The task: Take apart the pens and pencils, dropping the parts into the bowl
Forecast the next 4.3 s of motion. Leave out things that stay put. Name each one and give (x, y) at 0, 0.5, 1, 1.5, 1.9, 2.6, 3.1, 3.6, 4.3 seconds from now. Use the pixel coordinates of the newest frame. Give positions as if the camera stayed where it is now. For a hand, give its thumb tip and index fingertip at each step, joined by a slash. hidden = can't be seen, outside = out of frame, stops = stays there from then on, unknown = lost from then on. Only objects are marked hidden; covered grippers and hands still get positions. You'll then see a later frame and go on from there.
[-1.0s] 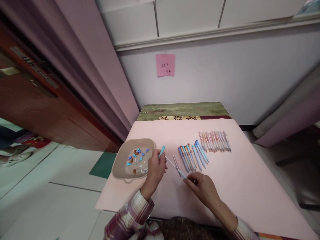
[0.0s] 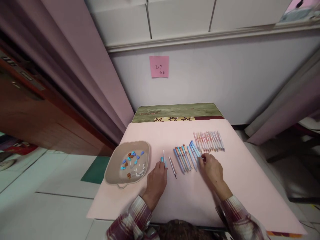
light blue pen: (197, 151) (196, 150) (150, 162) (141, 159) (140, 160) (148, 161) (172, 173) (175, 166) hidden
blue pen top with refill: hidden hidden hidden hidden hidden (124, 155) (129, 157) (163, 160) (163, 162)
left hand: (165, 168)/(165, 168) (161, 162)/(162, 162) (145, 158)/(146, 156) (136, 157)/(136, 155) (130, 155)/(131, 154) (130, 157)/(130, 152) (135, 156)/(136, 157) (165, 160)/(163, 161) (162, 158)/(163, 160)
right hand: (200, 158)/(201, 159) (196, 156)/(197, 158) (153, 163)/(148, 175) (140, 166)/(144, 169) (137, 167)/(143, 169) (145, 163)/(145, 171) (171, 176)/(172, 179) (177, 164)/(176, 166) (198, 157)/(199, 158)

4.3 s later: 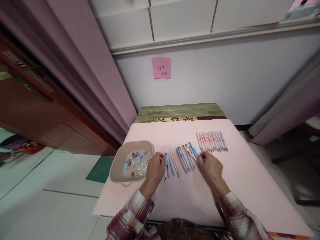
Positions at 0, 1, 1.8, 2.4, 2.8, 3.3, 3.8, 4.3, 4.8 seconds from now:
light blue pen: (195, 153) (138, 160) (135, 162) (146, 162) (142, 166) (173, 168) hidden hidden hidden
blue pen top with refill: hidden hidden hidden (123, 157) (120, 163) (163, 163) (167, 161) hidden hidden
peach pen: (191, 154) (191, 154) (191, 154) (191, 154) (191, 154) (191, 154) (191, 153) (159, 156) (142, 160)
left hand: (165, 157)/(165, 159) (133, 157)/(135, 156) (129, 158)/(131, 157) (126, 159)/(121, 150) (129, 159)/(130, 161) (167, 161)/(166, 164) (169, 163)/(167, 162) (160, 154)/(161, 152) (139, 156)/(141, 156)
right hand: (201, 156)/(202, 158) (138, 167)/(143, 170) (137, 169)/(142, 170) (144, 166)/(149, 170) (147, 172)/(149, 176) (173, 167)/(174, 172) (195, 157)/(195, 156) (167, 161)/(163, 168) (148, 161)/(147, 170)

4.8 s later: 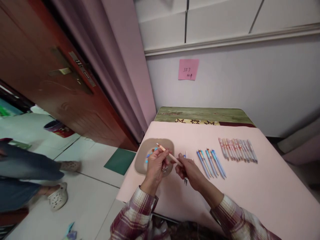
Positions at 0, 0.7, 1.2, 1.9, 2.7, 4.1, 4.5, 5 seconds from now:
peach pen: (170, 155) (164, 158) (172, 159) (183, 170) (196, 166) hidden hidden hidden
peach pen top with refill: hidden hidden (149, 152) (166, 150) (188, 163) hidden hidden hidden
lavender blue pen: (218, 163) (218, 163) (218, 163) (218, 163) (218, 158) (161, 153) (164, 156) (165, 158)
left hand: (169, 150)/(169, 151) (158, 149)/(159, 150) (153, 151)/(146, 140) (172, 153)/(171, 156) (192, 166)/(191, 166) (161, 151)/(160, 151) (162, 152)/(162, 152) (162, 153)/(162, 154)
right hand: (178, 156)/(174, 165) (170, 164)/(174, 165) (175, 163)/(177, 166) (190, 178)/(191, 182) (221, 162)/(222, 163) (167, 164)/(169, 169) (167, 164)/(170, 166) (168, 167)/(172, 166)

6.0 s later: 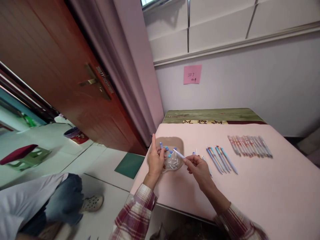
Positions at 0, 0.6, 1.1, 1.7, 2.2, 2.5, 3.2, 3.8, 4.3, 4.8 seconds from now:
lavender blue pen: (179, 155) (182, 155) (182, 156) (207, 151) (207, 163) hidden hidden hidden hidden hidden
blue pen top with refill: (162, 145) (162, 146) (169, 151) (162, 148) (197, 155) (195, 154) (194, 161) hidden hidden hidden
blue pen with turquoise end: (230, 160) (230, 160) (230, 160) (230, 160) (230, 160) (230, 160) (225, 152) (190, 154) (180, 152) (177, 148)
left hand: (165, 149)/(159, 138) (166, 148)/(162, 143) (177, 152)/(175, 151) (165, 144)/(163, 147) (201, 155)/(199, 156) (198, 159)/(199, 159) (195, 176)/(204, 174) (190, 154)/(189, 150) (180, 147)/(178, 146) (178, 143)/(176, 145)
right hand: (184, 159)/(185, 162) (188, 159)/(187, 165) (188, 159)/(186, 167) (212, 153)/(208, 156) (209, 163)/(208, 169) (221, 160)/(219, 163) (231, 158)/(231, 159) (198, 161)/(194, 163) (186, 153)/(182, 163) (185, 150)/(181, 158)

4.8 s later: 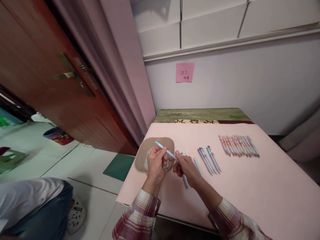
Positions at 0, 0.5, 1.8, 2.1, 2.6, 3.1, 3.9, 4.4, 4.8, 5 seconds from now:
blue pen with turquoise end: (167, 151) (167, 150) (171, 156) (206, 160) (202, 166) hidden hidden hidden hidden hidden
turquoise pen top with refill: hidden hidden (160, 152) (168, 152) (184, 157) (185, 159) hidden hidden hidden hidden
peach pen: (214, 159) (214, 159) (214, 159) (214, 159) (214, 159) (214, 153) (166, 158) (163, 158) (162, 158) (168, 161)
left hand: (167, 147)/(166, 149) (166, 146)/(165, 148) (168, 151)/(167, 152) (176, 151)/(173, 155) (190, 162)/(187, 162) (184, 157)/(184, 158) (165, 153)/(165, 153) (161, 153)/(162, 153) (156, 152)/(155, 151) (156, 153)/(149, 144)
right hand: (174, 154)/(171, 162) (174, 154)/(173, 161) (179, 161)/(178, 163) (207, 162)/(207, 165) (204, 165)/(202, 167) (222, 160)/(221, 162) (169, 167)/(172, 168) (170, 159)/(168, 167) (169, 165)/(173, 166) (171, 164)/(174, 167)

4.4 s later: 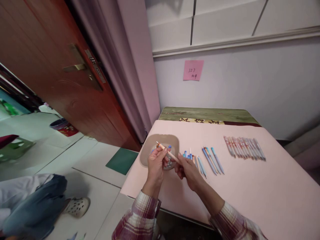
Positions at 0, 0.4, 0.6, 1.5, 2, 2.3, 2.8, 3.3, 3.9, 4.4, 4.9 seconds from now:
peach pen: (170, 153) (168, 153) (174, 157) (206, 157) (207, 166) hidden hidden hidden hidden hidden hidden
peach pen top with refill: hidden hidden (157, 147) (162, 149) (193, 156) (195, 155) stops
lavender pen with turquoise end: (218, 161) (218, 161) (218, 161) (218, 161) (218, 161) (220, 156) (202, 152) (175, 153) (168, 153) (177, 157) (177, 154)
turquoise pen top with refill: hidden hidden hidden hidden hidden hidden hidden hidden hidden (159, 147) (166, 148)
left hand: (168, 148)/(168, 149) (163, 147)/(161, 146) (163, 148)/(156, 139) (169, 146)/(166, 149) (197, 157)/(195, 157) (197, 156)/(195, 156) (200, 152)/(196, 148) (175, 148)/(173, 148) (168, 149)/(167, 149) (163, 149)/(157, 141) (172, 152)/(171, 148)
right hand: (177, 155)/(174, 163) (176, 161)/(178, 163) (177, 160)/(180, 163) (208, 161)/(206, 164) (210, 164)/(207, 166) (224, 161)/(224, 164) (210, 159)/(208, 162) (181, 160)/(181, 164) (173, 158)/(173, 160) (179, 159)/(179, 160) (181, 158)/(180, 163)

